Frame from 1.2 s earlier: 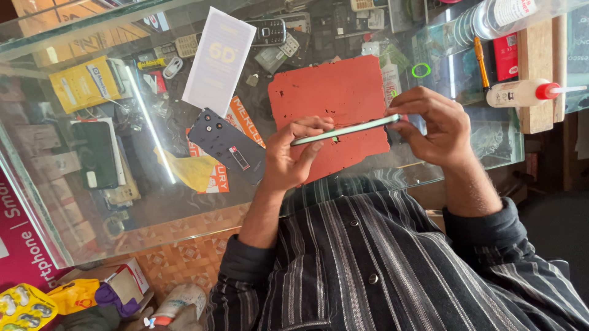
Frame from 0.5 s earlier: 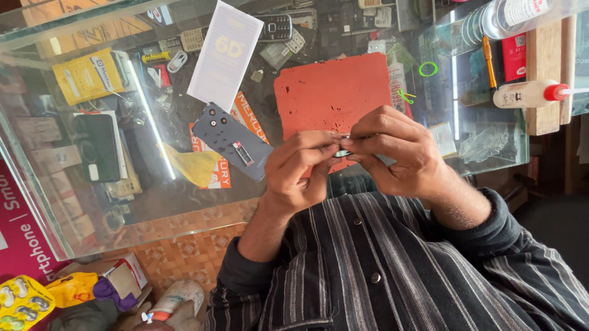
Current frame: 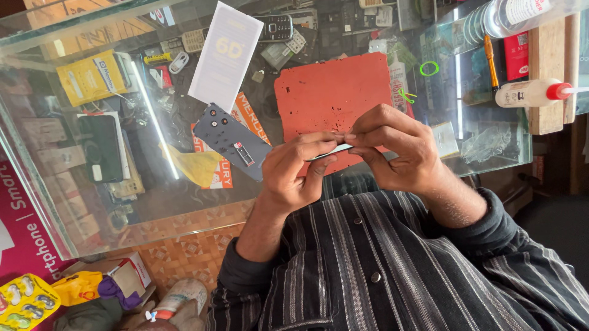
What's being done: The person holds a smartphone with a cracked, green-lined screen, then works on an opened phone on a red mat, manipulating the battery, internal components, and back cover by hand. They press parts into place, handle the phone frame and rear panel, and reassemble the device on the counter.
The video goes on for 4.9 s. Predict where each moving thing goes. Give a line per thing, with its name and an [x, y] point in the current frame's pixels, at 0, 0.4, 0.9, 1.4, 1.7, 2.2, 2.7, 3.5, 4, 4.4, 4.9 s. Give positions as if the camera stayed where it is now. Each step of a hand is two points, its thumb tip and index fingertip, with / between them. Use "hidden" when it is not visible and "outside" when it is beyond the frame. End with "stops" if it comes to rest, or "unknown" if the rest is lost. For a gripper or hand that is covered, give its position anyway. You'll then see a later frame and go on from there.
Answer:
opened smartphone with mint-green frame: [337, 150] [323, 139] [338, 131] [334, 138] [340, 155] [351, 154] [344, 156] [342, 138] [360, 151] [353, 152] [350, 154]
left hand: [334, 151]/[329, 143] [296, 135]/[291, 122] [309, 133]/[309, 123] [313, 151]/[306, 123] [327, 166]/[326, 152] [342, 172]/[333, 151] [347, 173]/[333, 148] [327, 162]/[307, 128] [333, 161]/[334, 140] [323, 158]/[321, 147] [328, 162]/[331, 144]
right hand: [349, 146]/[352, 139] [342, 158]/[338, 119] [363, 137]/[357, 122] [361, 138]/[365, 130] [360, 143]/[356, 135] [363, 145]/[358, 136] [365, 144]/[361, 135] [366, 139]/[367, 125] [363, 158]/[387, 126] [385, 150]/[373, 140] [355, 165]/[355, 142]

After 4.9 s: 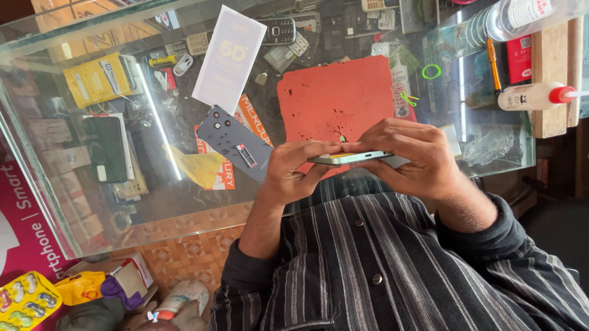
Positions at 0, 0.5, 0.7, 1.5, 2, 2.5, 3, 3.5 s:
opened smartphone with mint-green frame: [352, 156] [351, 159] [351, 162] [325, 134] [328, 121] [328, 119] [342, 116] [343, 115]
left hand: [330, 164]/[333, 146] [332, 162]/[334, 149] [333, 162]/[333, 149] [325, 144]/[328, 131] [340, 146]/[332, 120] [238, 140]/[236, 133] [224, 149]/[220, 143] [249, 144]/[246, 139]
right hand: [357, 167]/[357, 145] [357, 167]/[365, 151] [358, 172]/[363, 153] [373, 160]/[369, 110] [361, 146]/[356, 96] [360, 141]/[353, 114] [375, 131]/[364, 101] [374, 130]/[366, 96]

